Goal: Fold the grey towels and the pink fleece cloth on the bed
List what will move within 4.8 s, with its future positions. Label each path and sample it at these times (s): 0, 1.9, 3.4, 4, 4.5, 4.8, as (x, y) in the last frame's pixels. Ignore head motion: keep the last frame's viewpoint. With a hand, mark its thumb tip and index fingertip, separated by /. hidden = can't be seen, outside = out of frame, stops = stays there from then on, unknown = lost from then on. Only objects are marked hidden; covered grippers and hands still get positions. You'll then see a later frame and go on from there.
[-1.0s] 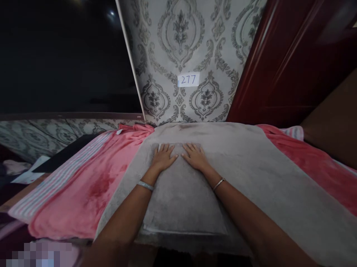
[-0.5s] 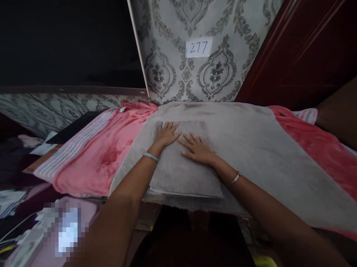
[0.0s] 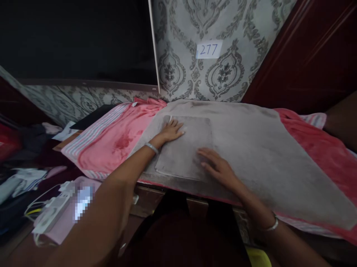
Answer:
folded grey towel: (186, 146) (190, 141) (211, 152) stops
left hand: (183, 133)/(182, 125) (164, 147)/(158, 127) (178, 121)/(175, 119) (184, 128)/(182, 119) (188, 134)/(187, 127) (189, 134)/(188, 127)
right hand: (201, 164)/(195, 153) (220, 151)/(199, 139) (240, 141)/(239, 136) (220, 134)/(219, 124) (208, 133)/(207, 127) (231, 135)/(233, 130)

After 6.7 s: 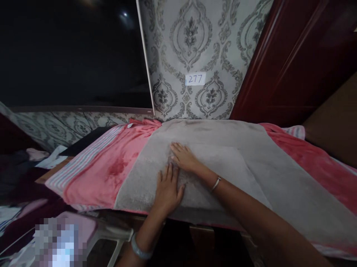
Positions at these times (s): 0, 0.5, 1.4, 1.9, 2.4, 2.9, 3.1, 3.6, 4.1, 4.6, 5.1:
left hand: (181, 184)/(179, 168) (180, 188)/(179, 172) (172, 185)/(174, 171) (169, 186)/(173, 171) (169, 186)/(174, 173) (184, 160)/(185, 150) (185, 162)/(185, 152) (188, 163)/(185, 152) (187, 163)/(184, 152) (187, 164)/(185, 153) (178, 158)/(174, 148)
right hand: (173, 159)/(170, 148) (178, 150)/(179, 144) (201, 175)/(200, 162) (179, 191)/(175, 175) (223, 202)/(222, 183) (195, 170)/(192, 158) (205, 172)/(206, 160) (218, 161)/(219, 151) (209, 151)/(209, 145) (226, 152)/(229, 146) (248, 185)/(247, 173)

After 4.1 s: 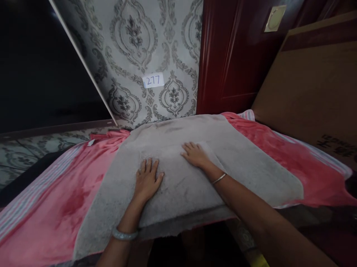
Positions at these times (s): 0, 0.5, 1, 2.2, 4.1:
folded grey towel: (178, 179) (178, 179) (178, 179) (184, 185) (175, 168)
left hand: (161, 173)/(157, 161) (161, 173)/(158, 161) (151, 170)/(145, 160) (144, 198)/(146, 192) unknown
right hand: (181, 154)/(181, 146) (197, 149)/(200, 143) (220, 176)/(218, 164) (206, 212)/(194, 208) (200, 154)/(195, 153)

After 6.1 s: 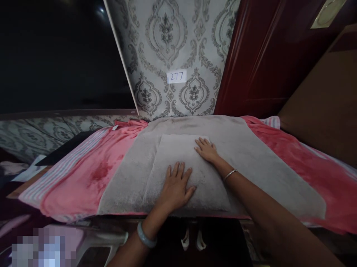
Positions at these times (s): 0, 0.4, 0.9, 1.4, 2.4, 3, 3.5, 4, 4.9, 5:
left hand: (194, 187)/(191, 169) (182, 193)/(182, 176) (184, 195)/(183, 178) (164, 202)/(165, 185) (164, 202)/(165, 187) (183, 203)/(182, 184) (184, 206)/(184, 186) (180, 201)/(184, 181) (161, 183)/(158, 167) (161, 182)/(157, 168)
right hand: (194, 147)/(193, 141) (176, 162)/(172, 153) (181, 150)/(180, 143) (157, 181)/(150, 177) (166, 143)/(165, 139) (187, 199)/(181, 182) (206, 180)/(202, 166) (189, 193)/(181, 177) (187, 196)/(179, 179) (196, 193)/(189, 178)

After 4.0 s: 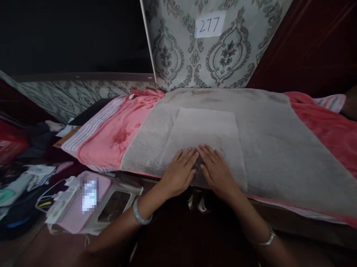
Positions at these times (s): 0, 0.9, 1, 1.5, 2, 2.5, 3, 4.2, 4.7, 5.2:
folded grey towel: (205, 143) (205, 143) (205, 143) (205, 143) (205, 142) (204, 136) (202, 151) (199, 140) (228, 132) outside
left hand: (193, 171)/(200, 154) (174, 153)/(172, 138) (175, 152)/(172, 139) (173, 151)/(171, 139) (172, 150)/(170, 139) (160, 141)/(165, 138) (172, 139)/(177, 136) unknown
right hand: (203, 165)/(196, 150) (200, 167)/(194, 152) (210, 167)/(205, 152) (252, 172)/(247, 160) (224, 172)/(212, 165) (224, 157)/(227, 155) (263, 191)/(249, 181) (233, 132)/(236, 124) (253, 138)/(262, 118) unknown

